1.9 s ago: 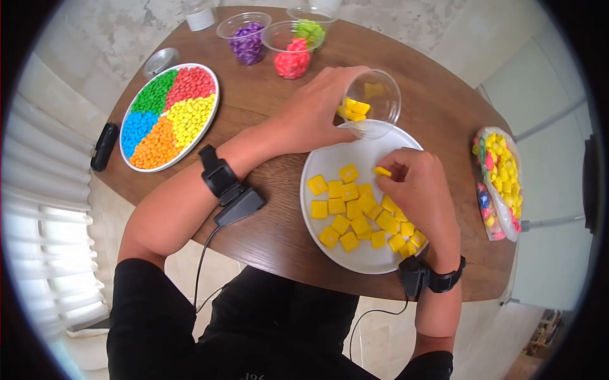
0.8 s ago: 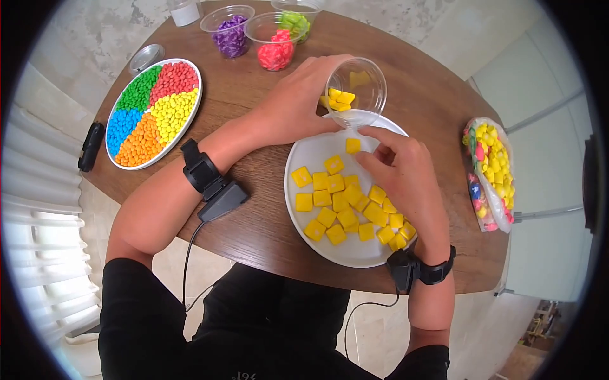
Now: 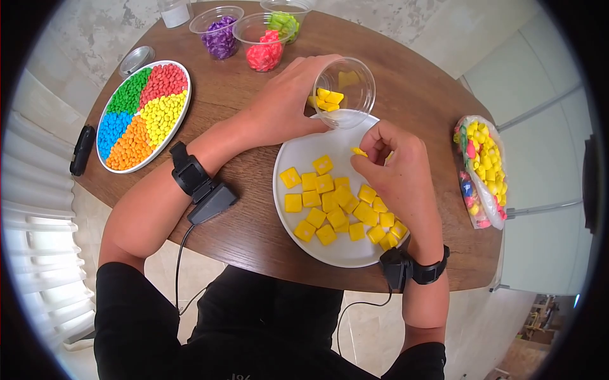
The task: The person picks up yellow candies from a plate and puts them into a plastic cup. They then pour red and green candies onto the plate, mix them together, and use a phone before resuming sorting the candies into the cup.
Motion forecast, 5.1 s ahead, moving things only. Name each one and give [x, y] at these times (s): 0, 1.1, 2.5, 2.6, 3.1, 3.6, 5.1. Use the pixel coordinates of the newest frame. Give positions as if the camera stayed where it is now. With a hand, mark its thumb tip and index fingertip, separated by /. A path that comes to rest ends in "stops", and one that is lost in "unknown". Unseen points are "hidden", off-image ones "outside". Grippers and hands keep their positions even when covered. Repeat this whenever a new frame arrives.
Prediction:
yellow square candy: [323, 164] [323, 164] [346, 156] [347, 153] [351, 156] [360, 154] [356, 154]
right hand: [359, 159]/[369, 154] [352, 157]/[349, 151] [354, 167]/[356, 159] [355, 164]/[357, 156] [361, 159]/[364, 154] [359, 159]/[361, 153] [359, 163]/[360, 157]

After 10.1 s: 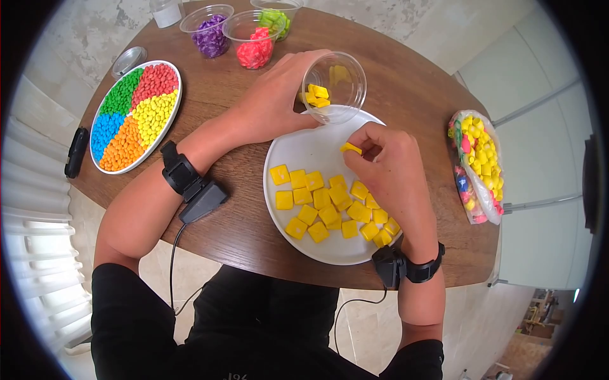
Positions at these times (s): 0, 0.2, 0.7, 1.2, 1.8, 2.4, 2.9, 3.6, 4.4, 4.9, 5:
yellow square candy: [351, 148] [347, 156] [351, 152] [347, 160] [354, 154] [350, 156] [332, 102] hidden hidden hidden hidden
yellow square candy: [359, 190] [359, 190] [359, 190] [359, 190] [359, 190] [359, 190] [359, 190] [359, 190] [351, 150] [350, 150] [346, 158]
right hand: [352, 156]/[355, 150] [353, 161]/[354, 154] [351, 159]/[355, 156] [350, 169]/[352, 159] [352, 159]/[358, 156] [350, 163]/[353, 157] [373, 121]/[376, 90] [370, 193]/[373, 183] [357, 160]/[361, 152] [358, 157]/[360, 147] [354, 163]/[355, 154]

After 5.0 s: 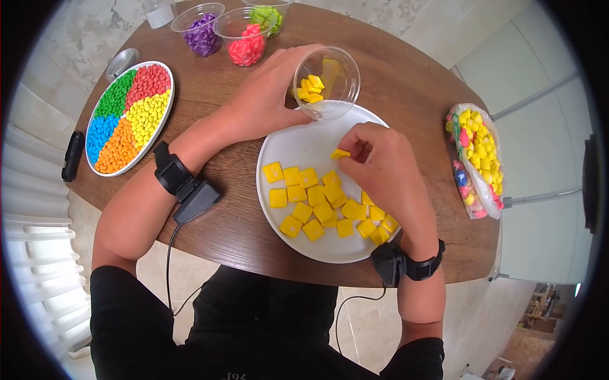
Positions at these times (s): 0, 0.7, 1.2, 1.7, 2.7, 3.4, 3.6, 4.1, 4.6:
clear plastic cup with yellow candies: [324, 83] [325, 83] [325, 83] [325, 83] hidden [301, 68] [303, 70] [299, 69] [296, 68]
right hand: [348, 159]/[350, 149] [348, 160]/[349, 150] [348, 158]/[351, 150] [349, 163]/[348, 154] [355, 122]/[363, 113] [379, 147]/[380, 146] [370, 162]/[373, 151] [363, 149]/[369, 144] [346, 146]/[354, 138]

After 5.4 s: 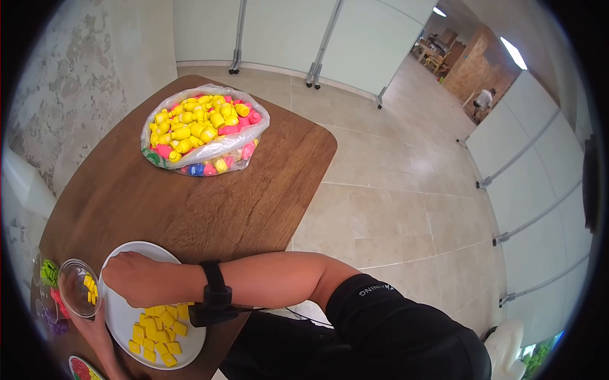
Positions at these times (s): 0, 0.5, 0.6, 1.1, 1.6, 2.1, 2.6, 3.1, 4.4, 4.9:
right hand: [132, 290]/[120, 283] [128, 288]/[120, 282] [128, 287]/[119, 281] [129, 281]/[123, 274] [127, 288]/[124, 280] [123, 285]/[124, 278] [124, 279]/[124, 271] [123, 280]/[123, 272] [114, 292]/[110, 283] [126, 303]/[125, 294]

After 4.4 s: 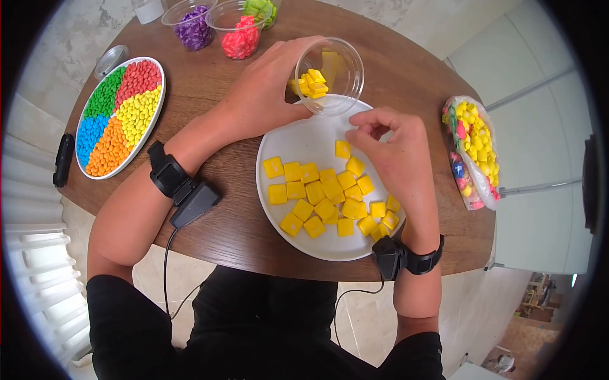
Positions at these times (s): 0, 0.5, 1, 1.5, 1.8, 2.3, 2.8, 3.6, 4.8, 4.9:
clear plastic cup with yellow candies: [327, 77] [327, 76] [327, 76] [327, 77] [327, 75] [327, 76] [327, 76] [327, 76] [315, 77] [316, 77]
yellow square candy: [343, 149] [348, 145] [349, 138] [347, 145] [352, 140] [348, 141] [322, 142] [334, 144] hidden hidden
right hand: [356, 133]/[357, 122] [346, 151]/[352, 145] [349, 146]/[354, 141] [350, 153]/[353, 145] [352, 147]/[356, 142] [351, 149]/[354, 143] [351, 153]/[353, 143] [339, 151]/[344, 146] [364, 171]/[373, 167] [359, 174]/[370, 168]

